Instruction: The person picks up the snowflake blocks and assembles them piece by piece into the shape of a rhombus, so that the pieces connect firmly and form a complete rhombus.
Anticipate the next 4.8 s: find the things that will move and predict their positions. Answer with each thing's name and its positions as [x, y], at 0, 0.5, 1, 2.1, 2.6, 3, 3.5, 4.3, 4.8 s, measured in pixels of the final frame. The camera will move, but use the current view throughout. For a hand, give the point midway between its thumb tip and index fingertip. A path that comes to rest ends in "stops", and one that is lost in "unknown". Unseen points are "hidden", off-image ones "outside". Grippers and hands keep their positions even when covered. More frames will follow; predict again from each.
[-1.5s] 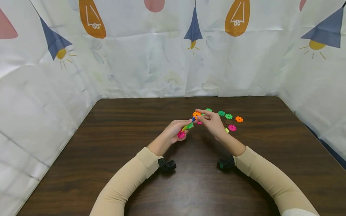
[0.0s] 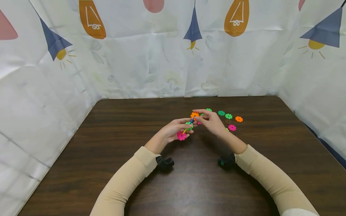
multicolored snowflake block chain: [188, 126] [183, 125] [180, 123] [182, 126] [185, 127] [186, 128] stops
orange snowflake block: [195, 116] [188, 113] [185, 112] [187, 115] [192, 115] [193, 116] [195, 118] [197, 119] [198, 121]
blue snowflake block: hidden hidden [212, 116] [212, 115] [214, 114] [211, 109] [204, 108] [200, 110] [199, 113]
left hand: [188, 122] [182, 118] [178, 116] [180, 119] [184, 120] [186, 121] [187, 122] [190, 124] [190, 125]
right hand: [189, 114] [195, 109] [202, 111] [208, 115] [211, 113] [208, 107] [201, 106] [197, 109] [196, 112]

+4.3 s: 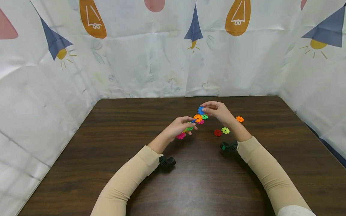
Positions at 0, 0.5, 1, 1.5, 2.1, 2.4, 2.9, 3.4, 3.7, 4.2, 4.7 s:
multicolored snowflake block chain: [189, 129] [187, 130] [187, 131] [185, 131] [189, 124] [191, 124] [192, 123] [192, 123] [189, 122] stops
blue snowflake block: [201, 110] [200, 113] [202, 113] [200, 115] [198, 117] [200, 116] [201, 117] [200, 116] [198, 114] [194, 112] [195, 114]
right hand: [197, 108] [197, 112] [198, 112] [196, 113] [195, 114] [197, 114] [198, 114] [196, 113] [197, 111] [202, 108] [205, 109]

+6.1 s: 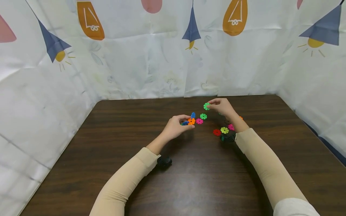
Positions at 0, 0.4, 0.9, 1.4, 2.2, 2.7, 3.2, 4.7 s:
light green snowflake block: [207, 106] [204, 107] [200, 109] [198, 111] [197, 114] [197, 115] [196, 114] [194, 113]
right hand: [203, 105] [200, 105] [197, 108] [195, 109] [193, 111] [193, 112] [193, 110] [199, 116]

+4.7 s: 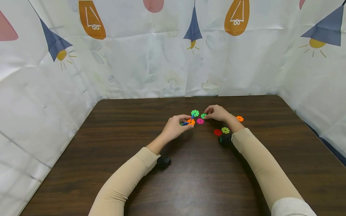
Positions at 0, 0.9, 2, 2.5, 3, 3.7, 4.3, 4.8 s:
orange snowflake block: [191, 122] [191, 123] [192, 125] [191, 124] [192, 125] [193, 124] [194, 128] [197, 127]
blue snowflake block: [193, 117] [193, 118] [195, 120] [195, 119] [195, 119] [196, 118] [198, 122] [200, 122]
light green snowflake block: [195, 113] [196, 114] [198, 117] [199, 116] [200, 117] [201, 115] [202, 119] [204, 119]
left hand: [188, 122] [188, 123] [189, 126] [189, 123] [189, 124] [190, 123] [189, 126] [181, 117]
right hand: [200, 116] [201, 108] [200, 110] [201, 110] [201, 112] [202, 112] [204, 115] [205, 116]

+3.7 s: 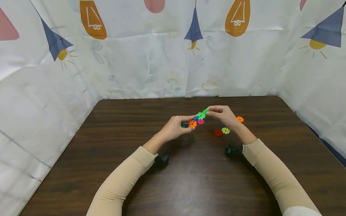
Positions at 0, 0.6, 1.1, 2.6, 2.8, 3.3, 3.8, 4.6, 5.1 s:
multicolored snowflake block chain: [184, 125] [183, 130] [184, 129] [181, 117] [180, 117] [179, 120] [181, 122] [184, 124] [187, 125]
orange snowflake block: [193, 124] [195, 128] [197, 127] [192, 120] [190, 121] [189, 125] [190, 127] [194, 131] [197, 132]
blue snowflake block: [196, 119] [199, 123] [200, 123] [198, 118] [196, 118] [195, 123] [196, 126] [200, 131] [202, 130]
light green snowflake block: [201, 116] [202, 119] [204, 120] [203, 116] [202, 117] [201, 122] [202, 126] [205, 130] [207, 130]
green snowflake block: [205, 112] [207, 114] [208, 115] [209, 114] [208, 115] [207, 122] [208, 125] [211, 130] [214, 129]
dark green snowflake block: hidden hidden hidden [222, 113] [222, 113] [222, 113] [222, 112] [220, 112] [214, 111]
left hand: [190, 123] [189, 126] [181, 117] [167, 112] [165, 112] [164, 114] [166, 116] [170, 117] [172, 118]
right hand: [202, 113] [204, 115] [206, 116] [214, 109] [219, 107] [219, 111] [219, 113] [216, 111] [210, 110]

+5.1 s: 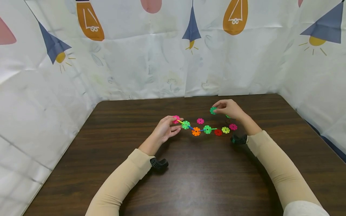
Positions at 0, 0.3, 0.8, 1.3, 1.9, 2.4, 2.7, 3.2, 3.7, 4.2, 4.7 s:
blue snowflake block: [202, 130] [203, 131] [203, 132] [204, 133] [205, 135] [205, 135] [205, 135] [206, 135] [206, 135] [205, 135] [205, 138]
light green snowflake block: [207, 130] [208, 130] [209, 131] [209, 133] [210, 134] [210, 135] [210, 135] [210, 137] [210, 135] [211, 136] [212, 138]
green snowflake block: [214, 129] [214, 129] [215, 130] [215, 133] [216, 135] hidden hidden hidden hidden hidden [218, 139]
dark green snowflake block: [213, 110] [210, 111] [203, 112] [194, 115] [188, 117] stops
right hand: [209, 110] [205, 110] [200, 112] [191, 115] [185, 118] [184, 119] [183, 121] stops

